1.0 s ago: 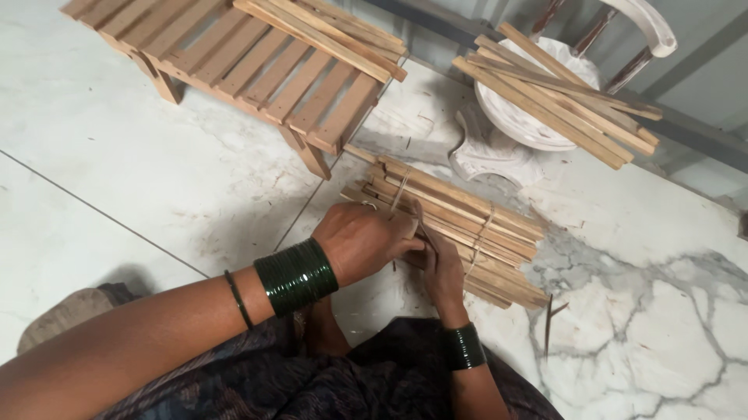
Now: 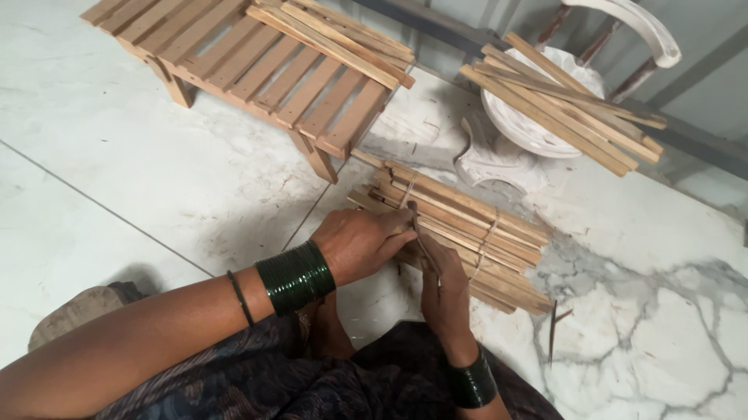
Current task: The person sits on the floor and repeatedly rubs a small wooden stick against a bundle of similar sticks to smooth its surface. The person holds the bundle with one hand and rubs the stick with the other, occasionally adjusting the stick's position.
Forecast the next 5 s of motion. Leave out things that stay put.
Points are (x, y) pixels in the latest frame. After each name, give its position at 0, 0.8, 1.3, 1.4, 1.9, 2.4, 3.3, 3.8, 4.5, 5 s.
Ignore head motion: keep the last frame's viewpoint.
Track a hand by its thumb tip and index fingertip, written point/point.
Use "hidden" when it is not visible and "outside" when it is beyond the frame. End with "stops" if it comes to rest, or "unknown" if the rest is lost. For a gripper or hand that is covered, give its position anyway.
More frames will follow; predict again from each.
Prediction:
small wooden stick: (401, 231) (402, 220) (394, 229) (393, 230) (391, 234) (393, 232) (391, 246) (393, 247) (393, 249) (396, 231)
left hand: (408, 237)/(402, 216) (408, 231)/(407, 179) (414, 237)/(408, 225) (418, 240)/(411, 228) (418, 243)/(412, 236) (420, 245)/(413, 233) (408, 268)/(394, 240) (410, 266)/(390, 244) (409, 267)/(399, 234) (418, 243)/(401, 229)

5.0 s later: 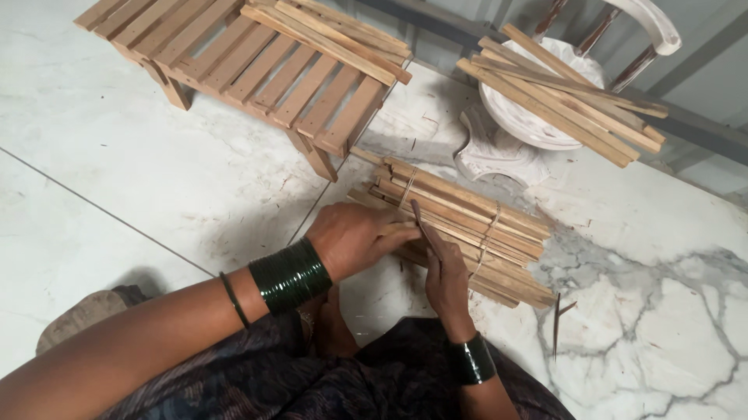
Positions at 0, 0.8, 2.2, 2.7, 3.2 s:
left hand: (418, 240)/(402, 225) (406, 227)/(395, 217) (403, 229)/(392, 221) (404, 236)/(396, 225) (402, 236)/(392, 225)

